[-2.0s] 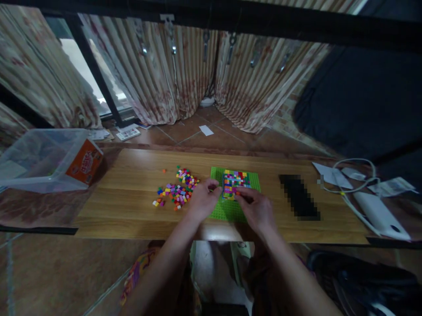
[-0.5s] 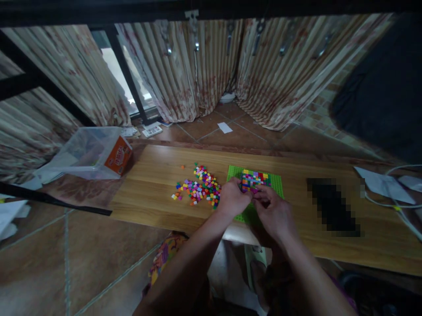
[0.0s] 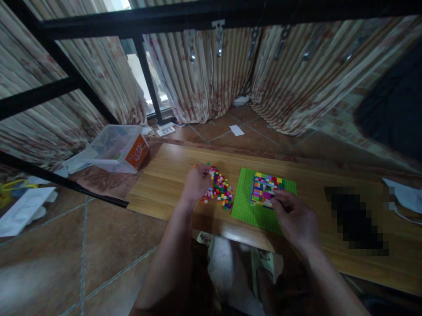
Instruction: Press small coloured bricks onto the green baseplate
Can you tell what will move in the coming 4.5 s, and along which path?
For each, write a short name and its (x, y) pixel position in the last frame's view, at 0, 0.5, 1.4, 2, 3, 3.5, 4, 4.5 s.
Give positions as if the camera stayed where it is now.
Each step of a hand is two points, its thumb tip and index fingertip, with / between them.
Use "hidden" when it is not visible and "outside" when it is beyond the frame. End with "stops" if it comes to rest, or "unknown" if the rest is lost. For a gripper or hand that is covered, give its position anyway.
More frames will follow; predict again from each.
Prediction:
lavender brick: hidden hidden hidden (263, 204) (275, 197) (268, 200) stops
right hand: (272, 198)/(272, 194) (269, 198)/(267, 196) (271, 198)/(267, 196) (265, 207)/(259, 203) (277, 198)/(273, 200) (270, 199)/(267, 204) stops

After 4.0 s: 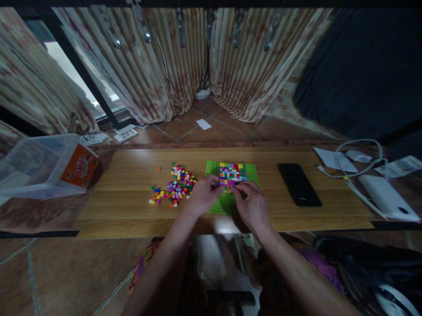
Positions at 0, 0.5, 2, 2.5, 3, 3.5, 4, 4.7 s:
dark blue brick: hidden hidden hidden hidden hidden (191, 179) (232, 193) (235, 187)
left hand: (222, 189)/(224, 185) (222, 189)/(224, 186) (230, 185)/(218, 177) (164, 185)/(171, 182) (157, 193)/(161, 191) (191, 182)/(194, 178) (234, 195)/(232, 179) (222, 185)/(223, 184)
right hand: (234, 188)/(231, 190) (233, 189)/(232, 190) (235, 193)/(231, 192) (234, 192)/(233, 192) (232, 192)/(232, 193) (240, 186)/(237, 187) (233, 197)/(229, 193) (232, 188)/(235, 192)

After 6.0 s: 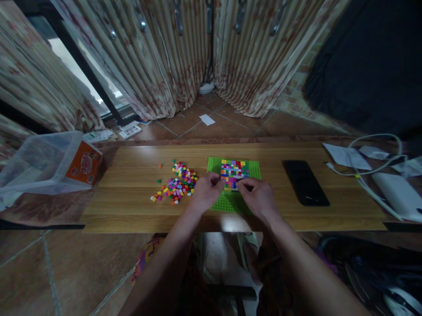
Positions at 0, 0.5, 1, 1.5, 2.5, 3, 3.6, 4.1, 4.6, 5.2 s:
pale blue brick: hidden hidden hidden hidden hidden (214, 175) (238, 179) (240, 178) stops
white brick: hidden hidden hidden hidden hidden (210, 173) (233, 179) (219, 173) stops
left hand: (223, 182)/(223, 181) (225, 184)/(224, 183) (179, 184)/(187, 181) (181, 187)/(187, 183) (186, 184)/(188, 178) (214, 178)/(209, 171) (238, 182)/(232, 179) (223, 172)/(218, 176) stops
right hand: (238, 183)/(236, 187) (239, 185)/(237, 188) (241, 185)/(240, 187) (240, 185)/(239, 187) (240, 184)/(237, 187) (233, 183)/(230, 182) (243, 179)/(239, 179) (243, 181)/(238, 181) (242, 178)/(237, 176) (241, 177)/(240, 180)

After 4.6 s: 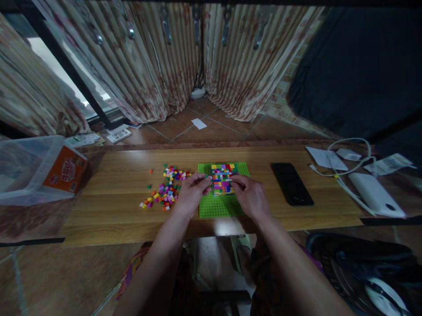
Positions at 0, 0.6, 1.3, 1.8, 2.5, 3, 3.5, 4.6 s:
white brick: (211, 178) (211, 178) (217, 178) (225, 180) (232, 183) (231, 183) (233, 180) hidden
left hand: (216, 178)/(211, 181) (215, 178)/(210, 181) (223, 182)/(221, 180) (230, 183)/(225, 182) (216, 178)/(212, 179) (216, 179)/(212, 179) (217, 180)/(212, 180) (227, 184)/(224, 184)

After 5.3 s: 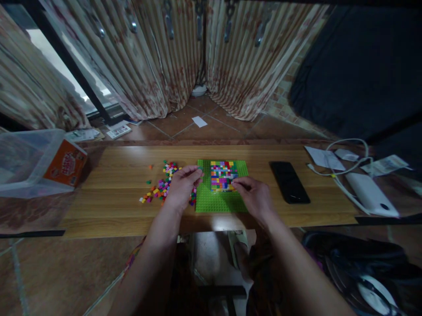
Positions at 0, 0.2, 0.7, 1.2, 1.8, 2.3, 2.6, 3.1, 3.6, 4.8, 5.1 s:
green brick: hidden (206, 176) (205, 174) (206, 174) (216, 178) (225, 179) (231, 186) (228, 185) hidden hidden hidden
left hand: (207, 170)/(202, 171) (210, 172)/(205, 174) (210, 173)/(206, 174) (210, 175)/(207, 175) (219, 180)/(218, 178) (224, 184)/(223, 183) (206, 177)/(208, 176) (224, 182)/(212, 170) (227, 184)/(215, 168) (144, 162)/(140, 160) (131, 162)/(129, 161)
right hand: (234, 183)/(232, 184) (231, 184)/(227, 186) (230, 184)/(228, 181) (228, 183)/(230, 180) (227, 180)/(224, 179) (230, 181)/(228, 180) (235, 187)/(232, 187) (231, 185)/(228, 187) (231, 186)/(227, 187) (186, 206)/(182, 207) (179, 198)/(175, 200)

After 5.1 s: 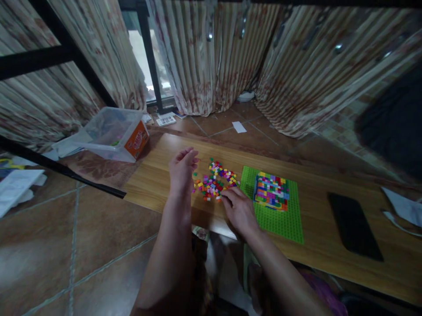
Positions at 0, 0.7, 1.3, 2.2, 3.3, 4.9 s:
small light blue brick: hidden hidden (215, 181) (287, 196) (283, 195) hidden
left hand: (198, 152)/(194, 150) (191, 149)/(188, 149) (194, 149)/(191, 149) (264, 185)/(265, 184) (265, 186)/(267, 184) (204, 173)/(209, 174)
right hand: (223, 197)/(218, 197) (216, 187)/(213, 187) (218, 184)/(216, 186) (288, 199)/(283, 196) (288, 197)/(280, 197) (289, 193)/(288, 192)

